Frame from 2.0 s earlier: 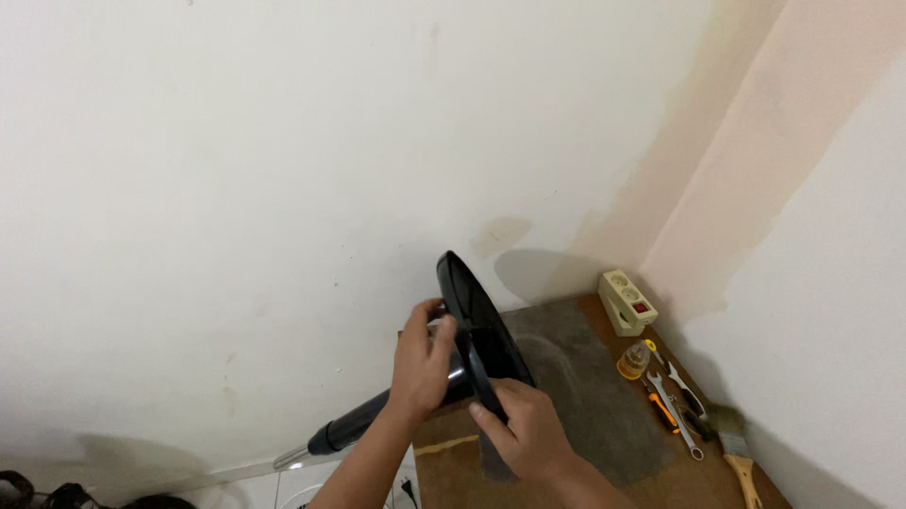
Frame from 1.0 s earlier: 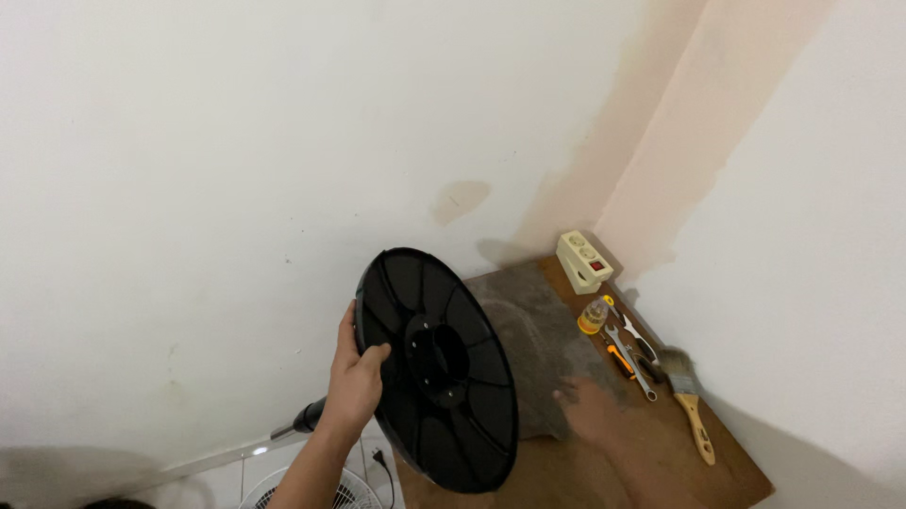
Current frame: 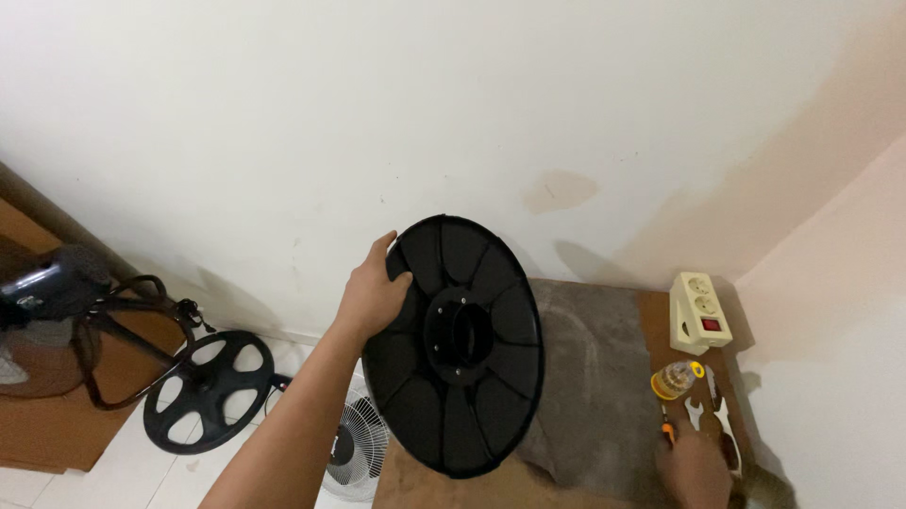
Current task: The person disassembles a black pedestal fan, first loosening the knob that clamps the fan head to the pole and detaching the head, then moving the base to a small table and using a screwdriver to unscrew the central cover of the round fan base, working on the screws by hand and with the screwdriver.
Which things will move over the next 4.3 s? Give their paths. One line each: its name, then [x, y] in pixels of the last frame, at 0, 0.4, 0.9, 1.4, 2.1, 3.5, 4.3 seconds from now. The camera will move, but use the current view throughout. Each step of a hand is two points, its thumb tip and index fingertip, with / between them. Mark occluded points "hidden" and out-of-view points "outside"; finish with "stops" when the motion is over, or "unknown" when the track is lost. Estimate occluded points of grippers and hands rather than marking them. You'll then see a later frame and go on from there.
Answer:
black round fan base with pole: [456, 339] [447, 342] [443, 344] [429, 351] [400, 374] [395, 386] [398, 389]
orange and black screwdriver: [668, 428] [551, 352] [484, 321] [523, 359] [405, 377] [377, 352] [344, 338]
left hand: [407, 277]/[390, 232] [388, 289]/[371, 244] [379, 287]/[368, 257] [330, 306]/[333, 293] [316, 368]/[300, 348] [401, 416]/[388, 346] [399, 413]/[396, 343]
right hand: [665, 443]/[677, 432] [559, 359]/[555, 344] [514, 329]/[513, 322] [556, 359]/[554, 375] [469, 388]/[484, 395] [458, 396]/[468, 392] [435, 383]/[444, 381]

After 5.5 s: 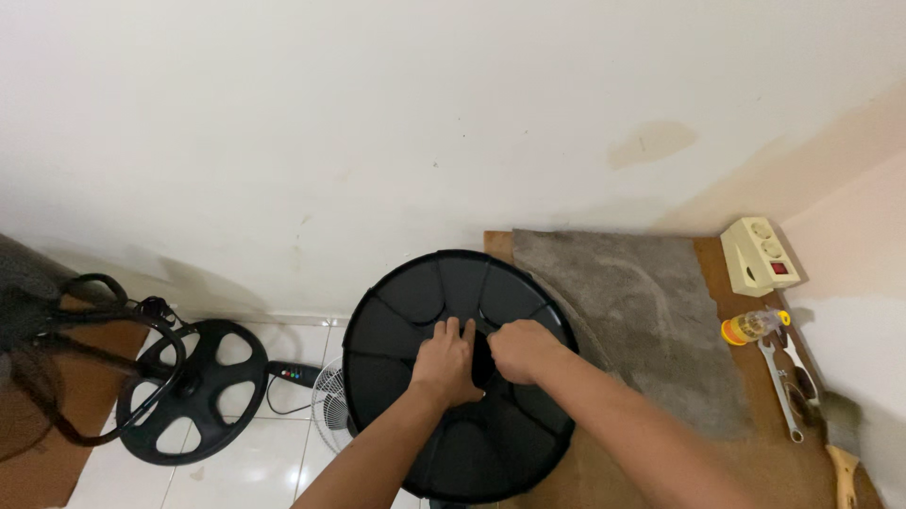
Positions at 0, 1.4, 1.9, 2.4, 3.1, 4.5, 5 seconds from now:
orange and black screwdriver: hidden [500, 354] [513, 350] [518, 345] [506, 350] [514, 344] [505, 353]

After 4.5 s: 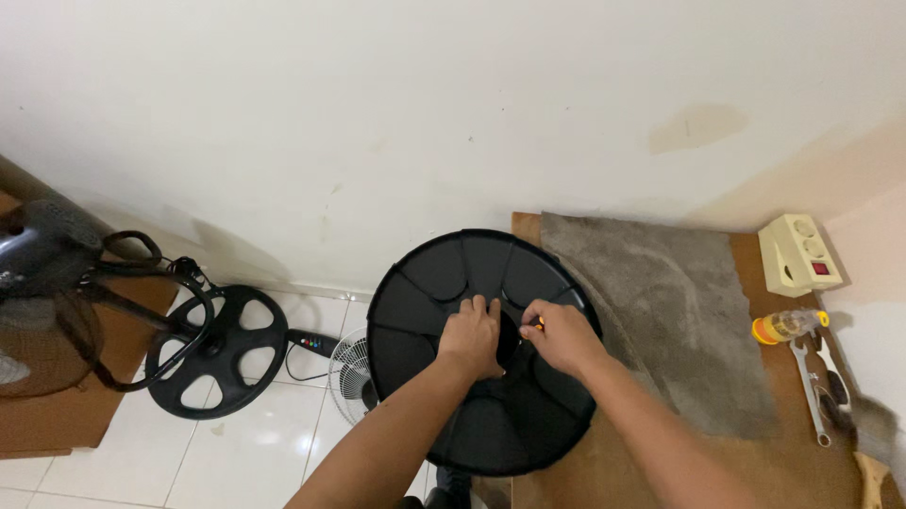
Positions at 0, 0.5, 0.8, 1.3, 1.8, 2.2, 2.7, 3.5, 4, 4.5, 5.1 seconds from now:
orange and black screwdriver: [538, 325] [528, 334] [521, 333] [522, 333] [523, 333] [523, 333] [527, 330] [522, 327] [526, 326] [525, 336] [543, 347]
right hand: [523, 331]/[529, 325] [525, 330]/[533, 328] [518, 330]/[524, 326] [519, 335]/[518, 327] [513, 335]/[520, 324] [524, 329]/[525, 327] [524, 327]/[527, 320] [523, 329]/[529, 321] [522, 333]/[526, 317] [529, 340]/[530, 333] [554, 353]/[544, 340]

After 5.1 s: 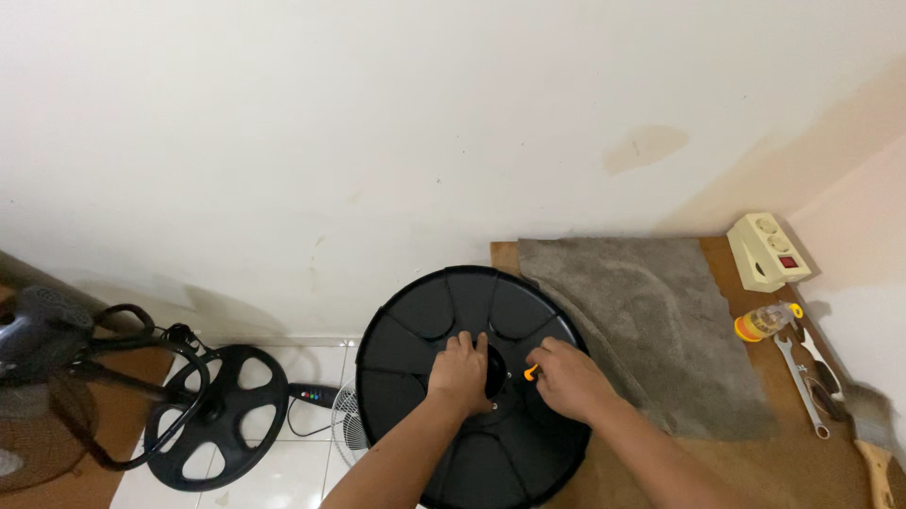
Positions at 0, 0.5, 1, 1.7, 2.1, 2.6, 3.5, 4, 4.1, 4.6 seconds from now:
black round fan base with pole: [474, 385] [474, 388] [474, 389] [470, 383] [459, 376] [424, 327] [477, 369] [473, 382] stops
orange and black screwdriver: [532, 372] [537, 373] [519, 376] [725, 390] [593, 382] [581, 396] [608, 374] [601, 382] [599, 386] [531, 371]
small silver screw: [510, 375] [510, 375] [495, 371] [726, 362] [737, 402] stops
left hand: [491, 411]/[479, 331] [487, 413]/[476, 335] [486, 415]/[475, 339] [485, 420]/[476, 336] [473, 406]/[463, 332] [440, 353]/[443, 271] [456, 389]/[510, 344] [502, 411]/[446, 340] [504, 406]/[450, 339] [497, 408]/[455, 342]
right hand: [544, 376]/[533, 365] [524, 383]/[532, 368] [512, 382]/[512, 370] [710, 377]/[722, 388] [586, 385]/[594, 371] [558, 401]/[567, 400] [592, 376]/[594, 362] [584, 379]/[590, 371] [585, 387]/[595, 385] [530, 378]/[531, 370]

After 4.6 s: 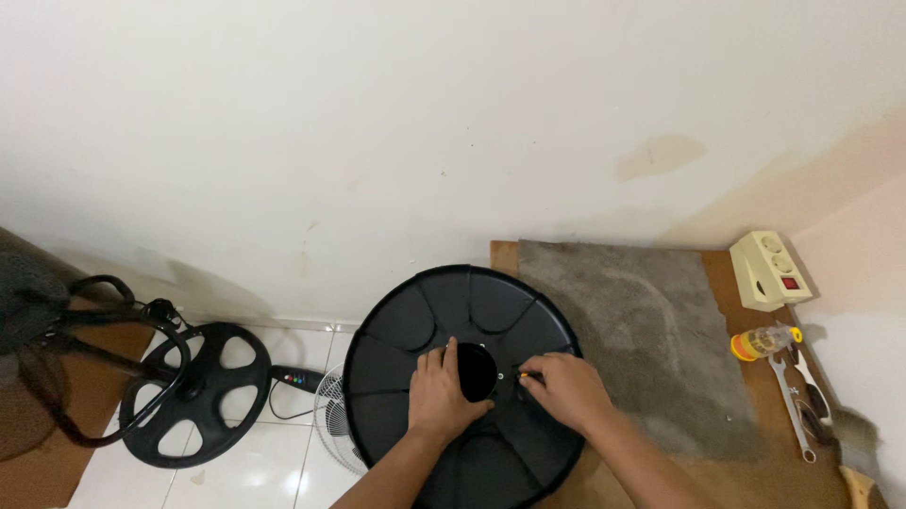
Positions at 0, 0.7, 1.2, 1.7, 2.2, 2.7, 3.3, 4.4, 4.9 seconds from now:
orange and black screwdriver: [525, 375] [514, 369] [514, 369] [520, 370] [515, 372] [523, 369] [516, 368] [509, 368] [500, 366]
left hand: [487, 409]/[449, 339] [486, 409]/[454, 334] [488, 408]/[455, 333] [484, 410]/[462, 331] [479, 408]/[478, 330] [478, 413]/[469, 338] [477, 415]/[475, 328] stops
right hand: [524, 382]/[526, 374] [515, 374]/[513, 368] [515, 366]/[517, 365] [522, 375]/[528, 360] [522, 376]/[521, 366] [524, 374]/[526, 364] [522, 374]/[521, 365] [509, 370]/[518, 366] [493, 371]/[504, 359]

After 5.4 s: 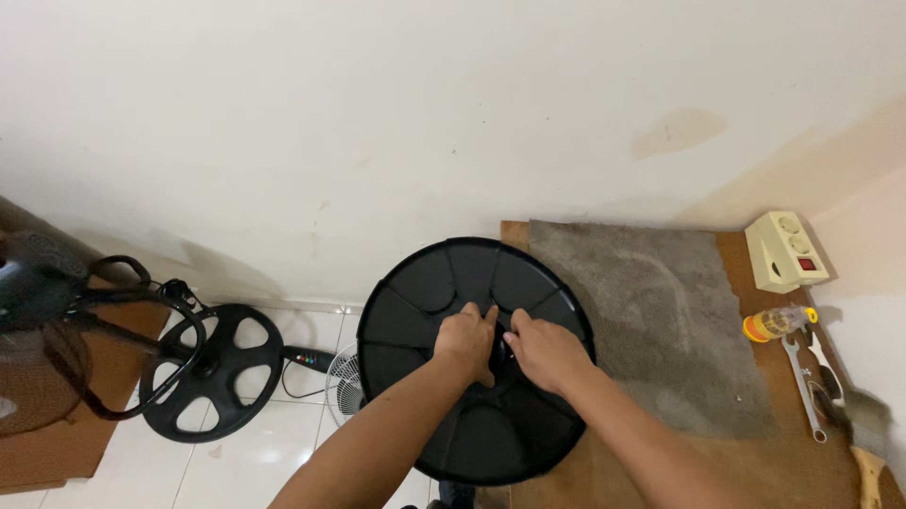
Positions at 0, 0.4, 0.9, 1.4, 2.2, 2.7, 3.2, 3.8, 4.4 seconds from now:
orange and black screwdriver: [511, 336] [514, 336] [518, 338] [518, 338] [512, 336] [516, 335] [519, 335] [516, 340] [534, 364]
right hand: [512, 338]/[523, 338] [518, 339]/[529, 338] [517, 338]/[524, 332] [506, 348]/[511, 334] [513, 337]/[523, 334] [521, 342]/[523, 330] [512, 340]/[516, 326] [519, 342]/[522, 332] [545, 378]/[544, 361]

